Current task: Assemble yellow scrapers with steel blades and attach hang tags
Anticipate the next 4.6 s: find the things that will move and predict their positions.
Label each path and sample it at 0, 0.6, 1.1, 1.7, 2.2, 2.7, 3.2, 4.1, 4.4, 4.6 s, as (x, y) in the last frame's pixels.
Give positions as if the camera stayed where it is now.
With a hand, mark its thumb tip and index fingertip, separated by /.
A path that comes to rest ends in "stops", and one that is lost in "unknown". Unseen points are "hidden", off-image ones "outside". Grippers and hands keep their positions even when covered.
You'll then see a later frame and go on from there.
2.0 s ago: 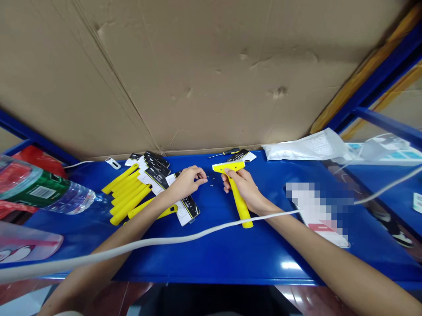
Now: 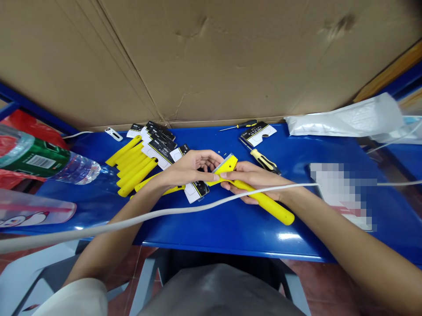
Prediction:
yellow scraper with steel blade: (247, 188) (257, 165) (250, 172) (240, 194) (245, 175) (244, 170) (244, 156) (207, 152) (199, 151) (199, 154)
left hand: (223, 180)/(226, 166) (217, 153)/(218, 149) (216, 147)/(214, 149) (231, 169)/(226, 164) (223, 155)/(231, 146) (237, 162)/(247, 147) (241, 164)/(260, 137) (218, 154)/(208, 124) (204, 158)/(201, 119) (204, 161)/(204, 120)
right hand: (216, 178)/(223, 186) (241, 141)/(247, 146) (231, 152)/(234, 161) (212, 183)/(220, 192) (228, 151)/(230, 159) unknown

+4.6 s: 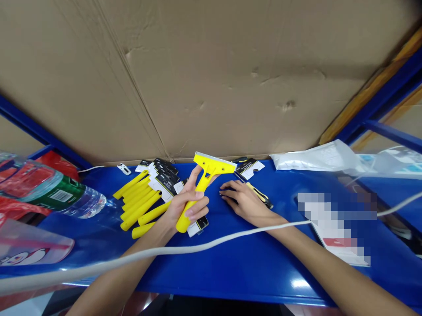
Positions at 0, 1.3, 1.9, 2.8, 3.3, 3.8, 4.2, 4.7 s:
yellow scraper with steel blade: (200, 188) (219, 207) (220, 207) (222, 207) (208, 194) (211, 196) (214, 199) (214, 199)
large black and yellow screwdriver: (260, 195) (260, 195) (260, 195) (255, 192) (253, 190) (255, 159) (257, 163) (254, 165)
small metal screw: (221, 190) (229, 181) (229, 183) (231, 184) (213, 173) (216, 177) (221, 178) (221, 179)
left hand: (205, 194)/(205, 160) (231, 209)/(228, 182) (232, 210)/(232, 186) (229, 211)/(229, 186) (216, 195)/(211, 170) (217, 197)/(212, 174) (222, 201)/(216, 175) (222, 202)/(217, 176)
right hand: (223, 196)/(217, 197) (233, 184)/(230, 185) (233, 185)/(231, 187) (230, 182)/(234, 181) (251, 195)/(260, 193) (255, 163)/(265, 150) (255, 166)/(265, 146) (252, 167)/(261, 147)

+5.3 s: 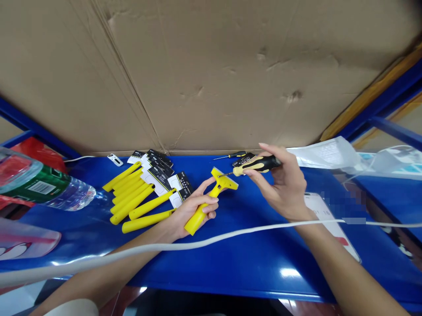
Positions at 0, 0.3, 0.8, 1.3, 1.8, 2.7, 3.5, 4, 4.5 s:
yellow scraper with steel blade: (211, 197) (215, 204) stops
left hand: (219, 201)/(217, 175) (225, 209)/(224, 183) stops

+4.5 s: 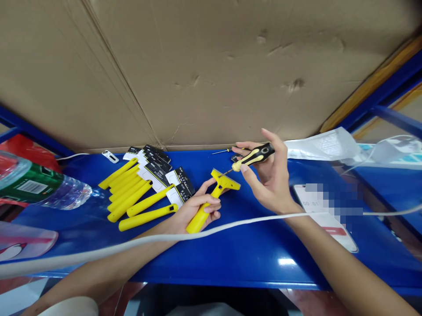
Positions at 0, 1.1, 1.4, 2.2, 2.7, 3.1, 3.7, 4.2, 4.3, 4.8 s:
yellow scraper with steel blade: (212, 197) (214, 199) (214, 199) (206, 189) (191, 177) (190, 177) (200, 187) stops
large black and yellow screwdriver: (249, 159) (253, 159) (250, 159) (275, 151) (245, 161) (247, 159) (266, 152) (259, 154) stops
small metal screw: hidden hidden hidden hidden (216, 180) (217, 177) (222, 166) stops
left hand: (221, 203)/(220, 177) (224, 205)/(222, 178) (225, 204)/(222, 179) (219, 194)/(210, 165) (201, 180)/(192, 147) (200, 178)/(192, 149) (207, 186)/(201, 164) stops
right hand: (239, 169)/(260, 133) (241, 165)/(261, 137) (239, 165)/(257, 137) (254, 153)/(293, 139) (232, 164)/(252, 148) (234, 163)/(257, 146) (249, 153)/(284, 138) (245, 156)/(276, 139) stops

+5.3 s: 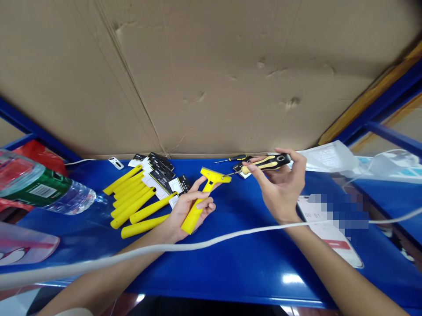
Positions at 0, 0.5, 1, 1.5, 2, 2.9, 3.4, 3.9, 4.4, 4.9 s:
right hand: (247, 166)/(276, 151) (249, 166)/(277, 150) (252, 163)/(279, 149) (251, 163)/(277, 150) (250, 163)/(276, 150) (250, 164)/(275, 150) (249, 164)/(275, 150) (247, 166)/(273, 149) (256, 159)/(280, 147) (257, 158)/(281, 145)

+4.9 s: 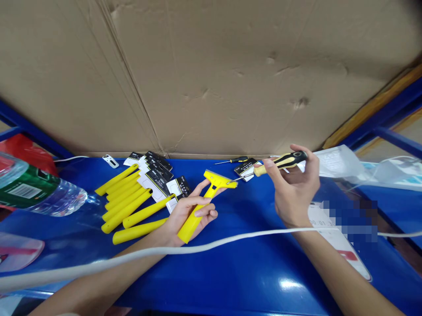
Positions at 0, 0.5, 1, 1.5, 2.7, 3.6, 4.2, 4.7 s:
large black and yellow screwdriver: (274, 164) (274, 165) (275, 164) (273, 165) (263, 173) (251, 170) (258, 174) (258, 178)
small metal screw: (229, 183) (229, 183) (230, 184) (230, 184) (231, 189) (229, 184) (228, 189) (229, 191)
left hand: (211, 201)/(210, 174) (212, 201)/(211, 175) (212, 202)/(211, 175) (212, 203)/(211, 176) (220, 206)/(215, 178) (216, 203)/(212, 177) (217, 208)/(212, 181) (217, 210)/(213, 180)
right hand: (263, 161)/(289, 148) (263, 162)/(290, 148) (264, 161)/(290, 148) (262, 162)/(287, 148) (256, 179)/(280, 145) (233, 176)/(261, 145) (252, 179)/(279, 151) (245, 181)/(273, 152)

